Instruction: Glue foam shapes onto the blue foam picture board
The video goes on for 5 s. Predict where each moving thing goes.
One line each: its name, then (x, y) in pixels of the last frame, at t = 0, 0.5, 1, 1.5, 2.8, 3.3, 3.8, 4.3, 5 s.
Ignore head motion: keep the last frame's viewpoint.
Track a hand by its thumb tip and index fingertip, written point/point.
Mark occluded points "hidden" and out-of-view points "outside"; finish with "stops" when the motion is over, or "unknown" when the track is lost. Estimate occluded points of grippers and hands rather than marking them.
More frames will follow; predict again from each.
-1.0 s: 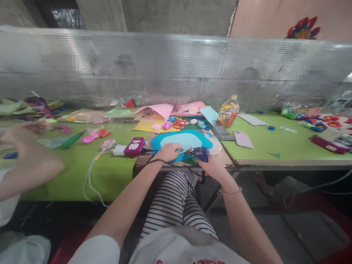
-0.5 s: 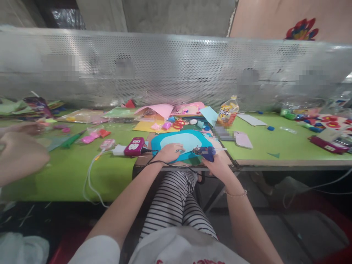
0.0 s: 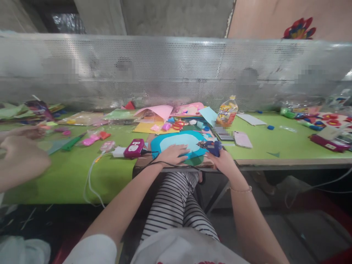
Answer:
dark blue hot glue gun: (213, 147) (218, 142) (217, 143) hidden (196, 152) (194, 154) (203, 152) (212, 144) (218, 140)
left hand: (187, 157)/(190, 151) (187, 158)/(188, 154) (182, 157)/(183, 153) (182, 154)/(183, 153) (180, 151)/(182, 151) (180, 151)/(182, 151) (179, 152)/(182, 153) (182, 151)/(187, 144) (185, 154)/(186, 146)
right hand: (207, 152)/(208, 149) (211, 145)/(211, 150) (210, 148)/(210, 154) unknown

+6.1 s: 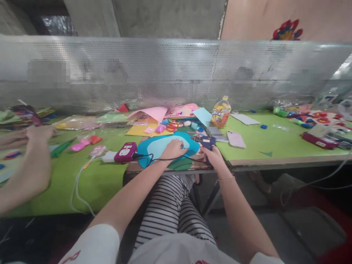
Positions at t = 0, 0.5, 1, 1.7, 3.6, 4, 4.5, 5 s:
dark blue hot glue gun: (207, 142) (205, 147) (204, 147) (204, 147) (205, 145) (223, 145) stops
left hand: (188, 150)/(184, 149) (185, 149)/(186, 149) (184, 149)/(186, 150) (184, 150)/(187, 150) (182, 150)/(187, 150) (190, 154)/(191, 145) (189, 151)/(187, 142) (189, 155)/(189, 145)
right hand: (200, 147)/(200, 153) (201, 155)/(202, 152) unknown

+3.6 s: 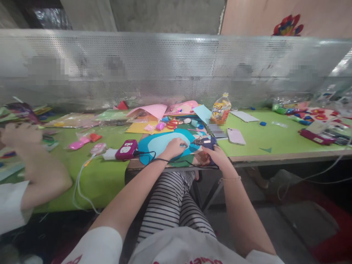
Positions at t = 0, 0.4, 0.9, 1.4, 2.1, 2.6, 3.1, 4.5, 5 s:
dark blue hot glue gun: (206, 142) (224, 142) (222, 142) (221, 142) (219, 144) (211, 143) (159, 131) (219, 101) (220, 100)
left hand: (183, 147)/(188, 147) (191, 151)/(192, 143) (190, 148)/(187, 139) (190, 152)/(189, 142) (187, 156)/(176, 147) (196, 159)/(201, 163) (169, 146)/(169, 151) unknown
right hand: (203, 148)/(207, 151) (217, 143)/(216, 149) (214, 145)/(216, 149) (213, 146)/(215, 150) (212, 148)/(213, 152) (204, 144)/(203, 150) (172, 143)/(167, 151) (220, 105)/(212, 108) (220, 105)/(215, 108)

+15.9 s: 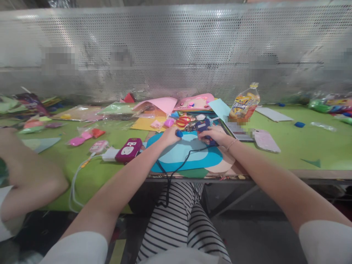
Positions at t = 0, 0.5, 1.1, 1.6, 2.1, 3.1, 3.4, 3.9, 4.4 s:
dark blue hot glue gun: (202, 125) (202, 125) (202, 125) (202, 126) (201, 126) (204, 124) (206, 122) stops
small dark blue foam shape: (179, 133) (179, 133) (179, 133) (178, 133) (178, 133) (176, 131) (176, 132) (176, 138) (179, 142)
left hand: (180, 139)/(180, 136) (180, 139)/(180, 137) (180, 139)/(180, 137) (180, 139)/(180, 136) (180, 138)/(179, 136) (176, 136)/(177, 134) (173, 136)/(177, 134) (172, 140)/(176, 141) (174, 141)/(180, 144)
right hand: (198, 136)/(201, 139) (199, 137)/(204, 139) (199, 137)/(204, 140) (199, 138)/(204, 139) (200, 138)/(204, 139) (200, 135)/(203, 138) (200, 132)/(202, 135) (202, 128)/(203, 131) (201, 129)/(203, 132)

